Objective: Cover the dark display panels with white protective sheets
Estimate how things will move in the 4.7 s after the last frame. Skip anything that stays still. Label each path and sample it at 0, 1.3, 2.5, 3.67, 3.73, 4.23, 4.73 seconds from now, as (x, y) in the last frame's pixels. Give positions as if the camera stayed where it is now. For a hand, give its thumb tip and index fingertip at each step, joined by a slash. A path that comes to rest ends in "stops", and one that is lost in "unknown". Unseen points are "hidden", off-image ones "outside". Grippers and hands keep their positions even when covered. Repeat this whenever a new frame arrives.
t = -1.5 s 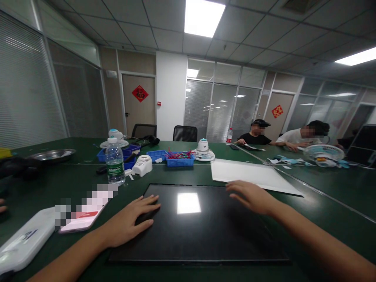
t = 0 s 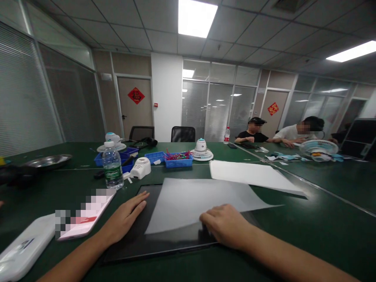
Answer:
translucent film sheet: (200, 204) (187, 216) (187, 216) hidden hidden hidden hidden
translucent film sheet: hidden (224, 182) (190, 214) hidden hidden hidden hidden
opaque white sheet: (253, 175) (253, 175) (265, 178) (185, 213) stops
translucent film sheet: hidden hidden (258, 176) (258, 176) (258, 176) (238, 170) (193, 211)
left hand: (146, 204)/(149, 195) (146, 203)/(146, 196) (145, 201)/(148, 204) (145, 209)/(148, 198) (145, 209)/(148, 198) (145, 205)/(148, 199) (137, 204)/(141, 193)
right hand: (208, 224)/(207, 224) (225, 195)/(226, 196) (255, 174)/(256, 176) (249, 184)/(251, 176) (252, 185)/(254, 179) (233, 191)/(228, 189) (219, 262)/(200, 232)

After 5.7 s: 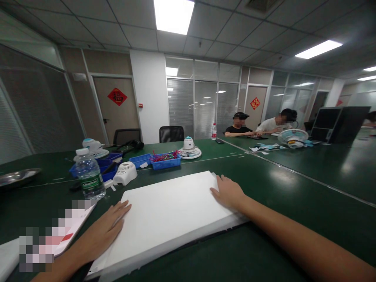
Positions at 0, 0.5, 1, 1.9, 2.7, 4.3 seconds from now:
left hand: (124, 219)/(131, 206) (123, 220)/(131, 205) (135, 202)/(134, 193) (160, 188)/(159, 187) (159, 189)/(157, 184) (127, 260)/(129, 225)
right hand: (210, 190)/(213, 181) (211, 188)/(214, 179) (219, 239)/(196, 198) (188, 252)/(187, 206) (210, 185)/(217, 180) (235, 213)/(235, 195)

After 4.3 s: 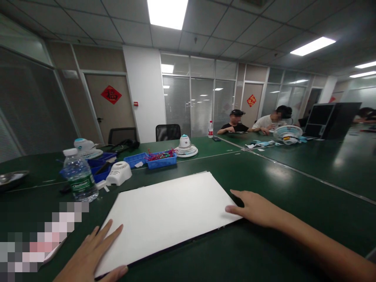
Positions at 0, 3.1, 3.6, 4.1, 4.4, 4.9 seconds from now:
dark display panel: hidden (240, 171) (179, 217) (179, 205) stops
translucent film sheet: hidden hidden hidden hidden (267, 179) (179, 200)
left hand: (116, 264)/(119, 227) (114, 218)/(121, 206) (126, 237)/(136, 222) unknown
right hand: (227, 211)/(229, 193) (230, 167)/(230, 163) (194, 241)/(193, 218) (244, 176)/(245, 170) (233, 171)/(235, 169) (192, 230)/(190, 221)

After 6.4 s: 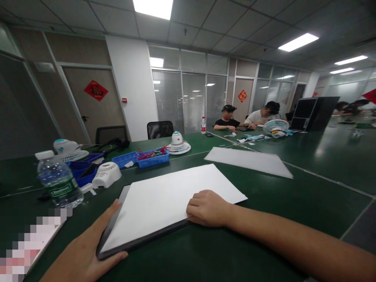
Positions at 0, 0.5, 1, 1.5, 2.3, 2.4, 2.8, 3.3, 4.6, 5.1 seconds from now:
dark display panel: (173, 205) hidden hidden hidden hidden hidden hidden hidden (167, 213) (166, 215)
translucent film sheet: hidden hidden hidden (250, 163) (249, 168) (249, 168) (249, 168) (172, 200) (168, 200) (162, 195)
translucent film sheet: (248, 161) (248, 161) (237, 160) (176, 200) (170, 202) (170, 202) (170, 202) hidden hidden hidden
right hand: (188, 221)/(191, 215) (231, 167)/(231, 160) (225, 167)/(227, 165) (188, 223)/(190, 216) (232, 171)/(233, 166) (231, 172)/(232, 166) (227, 170)/(229, 165) (190, 202)/(183, 196) (190, 231)/(186, 227) (196, 214)/(189, 214)

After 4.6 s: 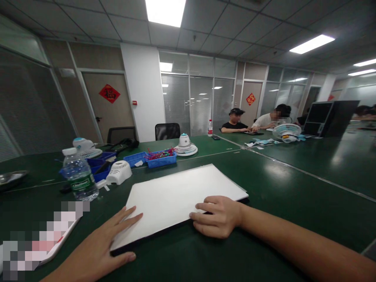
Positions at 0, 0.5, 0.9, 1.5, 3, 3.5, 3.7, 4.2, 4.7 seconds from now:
dark display panel: (179, 210) (177, 212) (179, 212) (177, 204) (187, 214) (172, 206) stops
translucent film sheet: (181, 197) (175, 192) (175, 194) (174, 192) (270, 164) (270, 164) (269, 165) (232, 168) (179, 201)
opaque white sheet: (181, 199) (178, 194) (178, 195) (177, 193) (268, 166) stops
left hand: (129, 250)/(139, 214) (117, 245)/(133, 214) (108, 236)/(135, 216) (114, 232)/(128, 210) unknown
right hand: (201, 228)/(198, 224) (208, 212)/(201, 212) (201, 217)/(192, 206) (206, 192)/(202, 193) (204, 243)/(196, 227) (245, 166)/(246, 160) (255, 173)/(257, 168) (226, 177)/(225, 175) (203, 210)/(196, 201)

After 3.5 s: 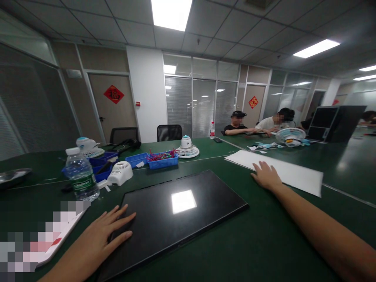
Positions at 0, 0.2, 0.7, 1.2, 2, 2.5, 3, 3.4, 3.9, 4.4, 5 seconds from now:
translucent film sheet: (273, 169) (274, 171) (235, 172) (180, 206) (177, 208) (177, 208) hidden hidden hidden hidden hidden
opaque white sheet: (273, 169) (273, 169) (273, 169) (273, 169) (273, 169) (273, 169) (273, 169) (273, 169) (273, 169) (260, 174) (172, 205)
translucent film sheet: hidden hidden hidden hidden (266, 174) (194, 194) (182, 204) (175, 207) (175, 207) (175, 207) hidden
left hand: (128, 233)/(135, 215) (127, 228)/(130, 216) (125, 231)/(131, 207) (124, 231)/(126, 204) (120, 229)/(127, 217) (115, 224)/(122, 208) (120, 232)/(127, 207) (124, 235)/(129, 209) (122, 232)/(129, 214) (123, 237)/(127, 212) (118, 236)/(123, 206)
right hand: (249, 171)/(250, 165) (259, 178)/(261, 173) (229, 182)/(228, 179) (205, 216)/(198, 207) (243, 177)/(245, 173) (208, 215)/(201, 205) (211, 219)/(197, 211) (205, 230)/(190, 214) (250, 174)/(254, 168) (238, 176)/(237, 174) (212, 211)/(202, 209)

